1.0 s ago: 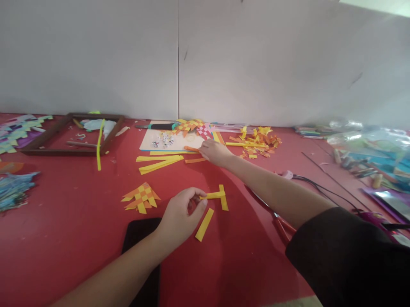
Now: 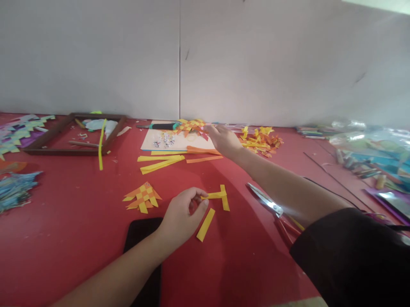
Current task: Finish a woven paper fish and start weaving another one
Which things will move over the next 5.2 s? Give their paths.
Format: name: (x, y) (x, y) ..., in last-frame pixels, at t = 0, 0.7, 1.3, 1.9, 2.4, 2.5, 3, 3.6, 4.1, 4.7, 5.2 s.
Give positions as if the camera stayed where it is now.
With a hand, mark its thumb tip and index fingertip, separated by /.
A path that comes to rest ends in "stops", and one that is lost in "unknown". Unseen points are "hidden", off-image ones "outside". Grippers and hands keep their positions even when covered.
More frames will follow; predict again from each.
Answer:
folded yellow paper strip: (213, 195) (213, 196) (214, 197) (205, 182) (198, 171) stops
folded yellow paper strip: (225, 198) (225, 198) (225, 198) (219, 185) stops
orange paper strip: hidden (199, 151) (232, 195) (240, 207) (217, 235) (217, 234) (213, 229) (218, 218) (218, 214) (221, 212) (222, 210)
orange paper strip: hidden hidden (246, 199) (253, 210) (230, 243) (229, 241) (230, 225) stops
orange paper strip: hidden hidden (249, 202) (255, 211) (231, 244) (236, 252) (237, 215) (244, 226) stops
left hand: (206, 200)/(207, 200) (205, 198)/(207, 199) (225, 242)/(225, 214) (225, 201)/(221, 184) (220, 211)/(211, 209) (218, 209)/(209, 211) (213, 202)/(203, 208) (213, 206)/(205, 201) (222, 222)/(220, 208) (215, 207)/(214, 202) (214, 204)/(210, 201)
right hand: (212, 136)/(204, 132) (205, 159)/(206, 164) (232, 185)/(232, 185) (237, 192)/(239, 192) (219, 223)/(214, 224) (218, 222)/(214, 224) (231, 209)/(225, 198) (228, 225)/(228, 233) (223, 216)/(231, 223) (227, 209)/(232, 210) (227, 211)/(228, 204)

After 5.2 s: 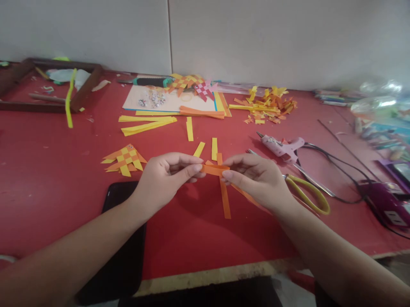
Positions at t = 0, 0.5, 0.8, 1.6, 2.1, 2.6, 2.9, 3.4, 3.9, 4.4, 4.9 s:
orange paper strip: (215, 171) (214, 169) (214, 169) (213, 209) (207, 204) stops
orange paper strip: (224, 187) (224, 187) (224, 187) (226, 187) (221, 171) (222, 178) (219, 182) (213, 177) stops
left hand: (205, 165)/(202, 163) (203, 163)/(193, 163) (205, 165)/(194, 164) (205, 198)/(206, 201) (214, 194)/(208, 167) (212, 183)/(203, 163) (207, 179)/(202, 164) (213, 185)/(201, 165) (210, 179)/(200, 163) (207, 176)/(199, 163) (206, 175)/(203, 166)
right hand: (221, 173)/(223, 168) (224, 169)/(226, 176) (226, 167)/(231, 178) (221, 168)/(218, 162) (233, 160)/(226, 165) (226, 169)/(209, 168) (232, 174)/(212, 172) (224, 176)/(224, 174) (219, 174)/(228, 175) stops

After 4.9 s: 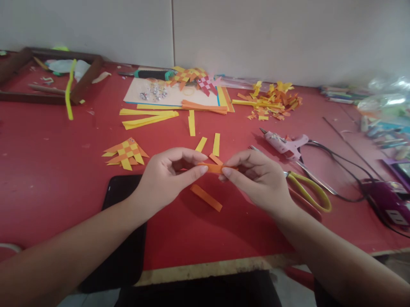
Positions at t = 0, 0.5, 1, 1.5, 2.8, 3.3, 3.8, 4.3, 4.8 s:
orange paper strip: (214, 169) (214, 169) (215, 162) (217, 165) (210, 188) stops
orange paper strip: (217, 159) (217, 159) (217, 159) (217, 159) (219, 195) (220, 184) (215, 177) (215, 173) (216, 176)
left hand: (209, 169)/(205, 160) (208, 168)/(201, 156) (205, 162)/(197, 151) (203, 162)/(195, 149) (197, 154)/(193, 152) (211, 169)/(210, 164) (205, 172)/(218, 169) (214, 180)/(214, 158) (213, 178)/(214, 171)
right hand: (223, 170)/(228, 168) (224, 170)/(227, 168) (227, 163)/(236, 158) (234, 159)/(237, 160) (235, 200)/(205, 204) (224, 203)/(224, 211) (221, 181)/(239, 193) (219, 178)/(239, 192) (218, 183)/(233, 189)

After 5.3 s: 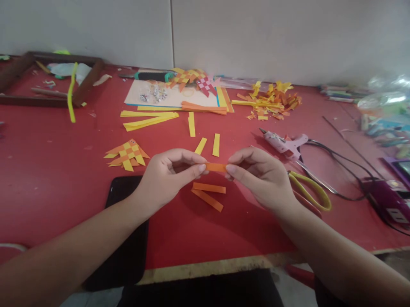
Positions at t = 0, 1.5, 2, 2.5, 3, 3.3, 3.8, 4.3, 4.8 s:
folded yellow paper strip: (192, 125) (192, 125) (192, 125) (192, 125) (192, 125) (192, 125) (191, 150) (203, 162) (209, 168)
folded yellow paper strip: (201, 148) (201, 148) (201, 148) (201, 148) (201, 148) (201, 148) (201, 148) (201, 148) (199, 159)
orange paper strip: (208, 200) (208, 200) (203, 195) (209, 196) (248, 147) (250, 152) stops
orange paper strip: (209, 188) (209, 188) (207, 187) (211, 194) (251, 141) (255, 141) stops
orange paper strip: (216, 168) (215, 182) (190, 164) (176, 147) (178, 151) (182, 148) (175, 143) (172, 145) (172, 145)
left hand: (207, 168)/(205, 163) (212, 183)/(209, 188) (198, 161)/(194, 166) (185, 148)/(184, 145) (176, 153)/(180, 142) (185, 159)/(184, 156) (180, 160)/(183, 153) (192, 171)/(198, 169) (192, 171)/(200, 167)
right hand: (226, 167)/(231, 164) (220, 180)/(221, 184) (201, 204)/(202, 184) (212, 192)/(211, 199) (244, 148)/(248, 141) (199, 135)/(200, 133) (205, 152)/(194, 156) (209, 158)/(199, 152) (210, 167)/(208, 156)

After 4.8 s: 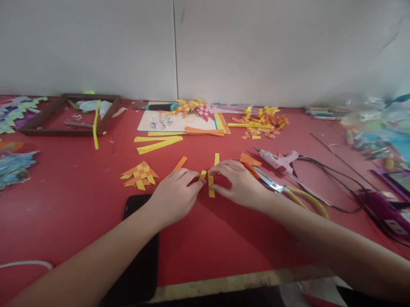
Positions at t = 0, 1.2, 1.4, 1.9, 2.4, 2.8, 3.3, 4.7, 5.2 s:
woven yellow and orange paper fish: (140, 175) (140, 175) (142, 175) (154, 171) (148, 175) stops
folded yellow paper strip: (211, 185) (207, 189) (207, 189) (207, 189) (207, 189) (207, 191) (210, 196) stops
folded yellow paper strip: (217, 161) (217, 184) (217, 185) (218, 187) (218, 191) (218, 195) hidden (221, 206) (221, 206)
folded yellow paper strip: (202, 177) (198, 186) (198, 186) (198, 186) (201, 191) (204, 202) (203, 197) stops
left hand: (197, 188)/(203, 184) (155, 169)/(157, 162) (140, 176)/(146, 167) (157, 179)/(160, 165) (200, 193)/(203, 185) (203, 198)/(206, 191) (202, 202)/(203, 194) (204, 204)/(206, 199) (203, 204)/(204, 200)
right hand: (212, 184)/(210, 174) (214, 188)/(212, 182) (215, 188)/(212, 183) (218, 187)/(213, 182) (219, 187)/(211, 181) (216, 187)/(205, 186) (214, 194)/(206, 195) (215, 194)/(206, 196) (212, 198)/(206, 196)

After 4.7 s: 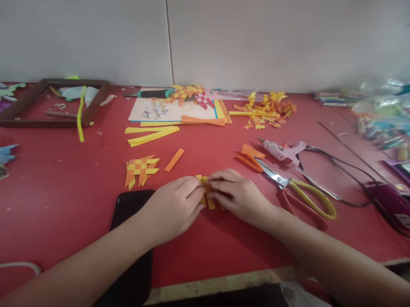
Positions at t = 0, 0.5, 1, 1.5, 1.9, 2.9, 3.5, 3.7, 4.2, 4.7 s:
folded yellow paper strip: (221, 203) (221, 202) (220, 200) (218, 196) (218, 196) (216, 194) stops
orange paper strip: (174, 159) (174, 159) (174, 159) (174, 159) (174, 159) (174, 159) (174, 159) (174, 159) (180, 163) (222, 216)
left hand: (202, 201)/(204, 194) (202, 201)/(203, 196) (202, 201)/(205, 194) (200, 201)/(198, 201) (201, 200)/(200, 198) (200, 201)/(206, 191) (185, 175)/(186, 172) (172, 166)/(171, 156) (167, 163)/(174, 162) (213, 214)/(216, 190)
right hand: (214, 190)/(204, 192) (211, 193)/(205, 191) (210, 184)/(204, 186) (205, 164)/(220, 178) (208, 160)/(206, 164) (216, 187)/(209, 185) (219, 182)/(213, 182) (221, 179)/(215, 180) (226, 180)/(221, 180) (221, 203)/(216, 203)

